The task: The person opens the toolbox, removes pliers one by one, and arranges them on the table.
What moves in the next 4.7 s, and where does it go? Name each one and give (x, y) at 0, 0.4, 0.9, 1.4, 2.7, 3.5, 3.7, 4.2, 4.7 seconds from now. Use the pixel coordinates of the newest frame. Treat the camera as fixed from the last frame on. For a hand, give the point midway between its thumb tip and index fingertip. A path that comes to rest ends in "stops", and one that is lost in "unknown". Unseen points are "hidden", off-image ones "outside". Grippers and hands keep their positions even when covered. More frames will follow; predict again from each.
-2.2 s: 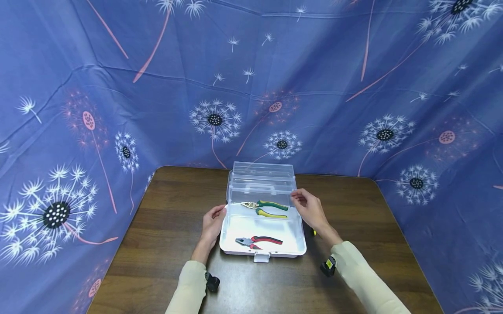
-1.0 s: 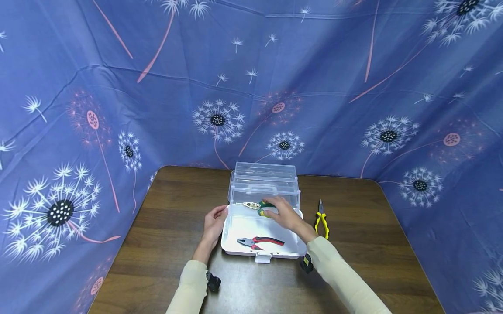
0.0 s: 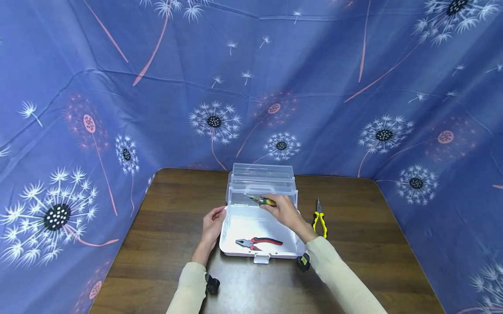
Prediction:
green and yellow pliers: (265, 201) (280, 195) (297, 197) (315, 201) (337, 217) (336, 220) (336, 221) stops
right hand: (264, 203) (280, 194) (299, 193) (321, 196) (343, 214) (347, 219) (346, 217) (334, 212) (318, 210)

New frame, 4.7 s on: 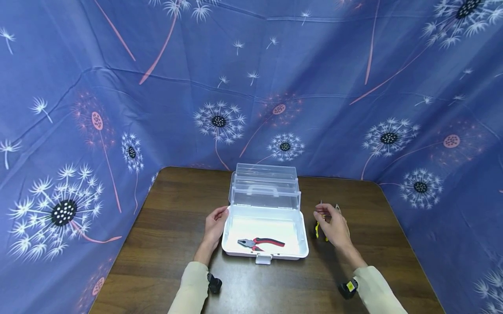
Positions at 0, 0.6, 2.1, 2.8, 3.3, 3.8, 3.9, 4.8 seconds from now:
red and black pliers: (260, 242) (260, 242) (258, 243) (260, 241) (268, 237) (285, 224) (288, 223) (330, 213)
right hand: (322, 212) (298, 220) (260, 247) (261, 247) (266, 242) (283, 226) (287, 223) (333, 208)

